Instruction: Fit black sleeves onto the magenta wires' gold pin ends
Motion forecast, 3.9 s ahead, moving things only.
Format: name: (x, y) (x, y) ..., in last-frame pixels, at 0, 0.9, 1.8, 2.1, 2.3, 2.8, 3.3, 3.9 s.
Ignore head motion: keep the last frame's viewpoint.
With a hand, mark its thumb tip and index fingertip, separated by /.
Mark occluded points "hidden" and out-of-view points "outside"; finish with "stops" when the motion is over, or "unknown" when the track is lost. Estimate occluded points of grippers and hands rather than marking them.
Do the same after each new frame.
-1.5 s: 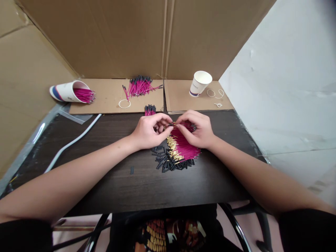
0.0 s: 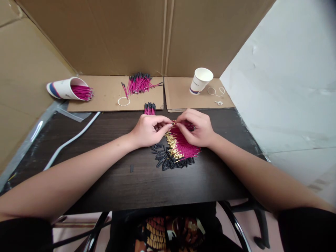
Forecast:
magenta wire with gold pin: (176, 122) (175, 123) (175, 123) (175, 123) (175, 123) (177, 120) (179, 116) hidden
small black sleeve: (172, 122) (173, 123) (172, 123) (173, 123) (173, 123) (173, 121) (184, 109) hidden
left hand: (172, 127)/(172, 126) (172, 126)/(172, 126) (172, 126)/(171, 125) (172, 126)/(172, 126) (172, 126)/(171, 125) (172, 127)/(171, 122) (174, 125)/(174, 124) (155, 119)/(151, 124)
right hand: (179, 125)/(177, 126) (178, 125)/(176, 126) (178, 125)/(176, 126) (178, 125)/(176, 126) (178, 125)/(176, 126) (179, 117)/(179, 119) (179, 114)/(178, 116) (177, 120)/(177, 118)

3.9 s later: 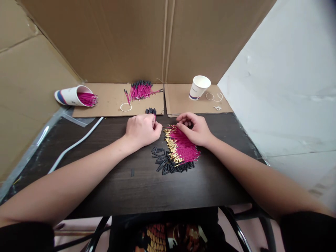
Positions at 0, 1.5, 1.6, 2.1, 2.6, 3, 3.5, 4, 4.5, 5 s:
magenta wire with gold pin: hidden hidden hidden hidden hidden (176, 126) (179, 114) (177, 122) stops
left hand: (155, 124)/(152, 128) (169, 140)/(172, 139) (169, 140)/(172, 139) (169, 138)/(169, 139) (167, 133)/(168, 133) (168, 129)/(173, 126) (167, 123)/(169, 123) (168, 123)/(168, 123) (169, 124)/(169, 124) (169, 125)/(169, 126)
right hand: (177, 125)/(178, 123) (177, 142)/(179, 140) (178, 141)/(179, 140) (178, 139)/(180, 140) (180, 138)/(182, 140) (181, 123)/(182, 125) (181, 117)/(181, 113) (177, 123)/(178, 124) (177, 124)/(176, 125) (177, 125)/(179, 127)

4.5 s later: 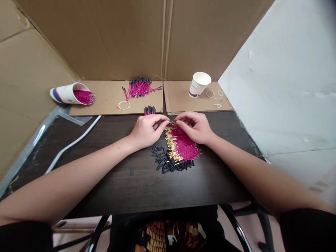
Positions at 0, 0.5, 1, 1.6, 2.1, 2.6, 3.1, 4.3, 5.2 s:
left hand: (168, 122)/(169, 122) (169, 123)/(169, 124) (169, 125)/(170, 125) (169, 126)/(171, 126) (169, 127)/(170, 125) (168, 127)/(169, 127) (169, 144)/(171, 142) (174, 130)/(171, 130) (172, 127)/(170, 125)

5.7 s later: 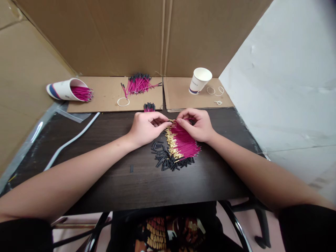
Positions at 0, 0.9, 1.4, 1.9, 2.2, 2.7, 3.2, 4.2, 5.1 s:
small black sleeve: (171, 120) (171, 121) (171, 121) (171, 121) (171, 121) (170, 119) (179, 109) hidden hidden
left hand: (173, 124)/(169, 122) (173, 125)/(171, 125) (173, 124)/(171, 125) (173, 124)/(170, 125) (172, 125)/(170, 125) (173, 126)/(169, 119) (174, 126)/(172, 123) (155, 119)/(150, 125) (168, 126)/(167, 128)

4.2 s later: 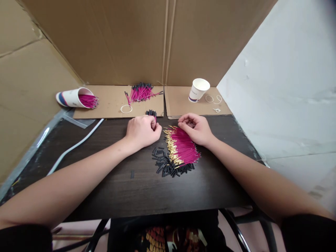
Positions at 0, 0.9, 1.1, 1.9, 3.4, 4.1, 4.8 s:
magenta wire with gold pin: hidden hidden hidden hidden (170, 122) (181, 121) (185, 115)
left hand: (156, 125)/(152, 131) (169, 133)/(168, 134) (169, 133)/(168, 134) (169, 133)/(168, 134) (166, 128)/(164, 131) (172, 143)/(172, 142) (168, 158)/(170, 162)
right hand: (178, 124)/(180, 124) (176, 126)/(176, 126) (176, 126)/(176, 126) (177, 124)/(177, 125) (175, 148)/(175, 150) (181, 122)/(182, 125) (183, 115)/(184, 119)

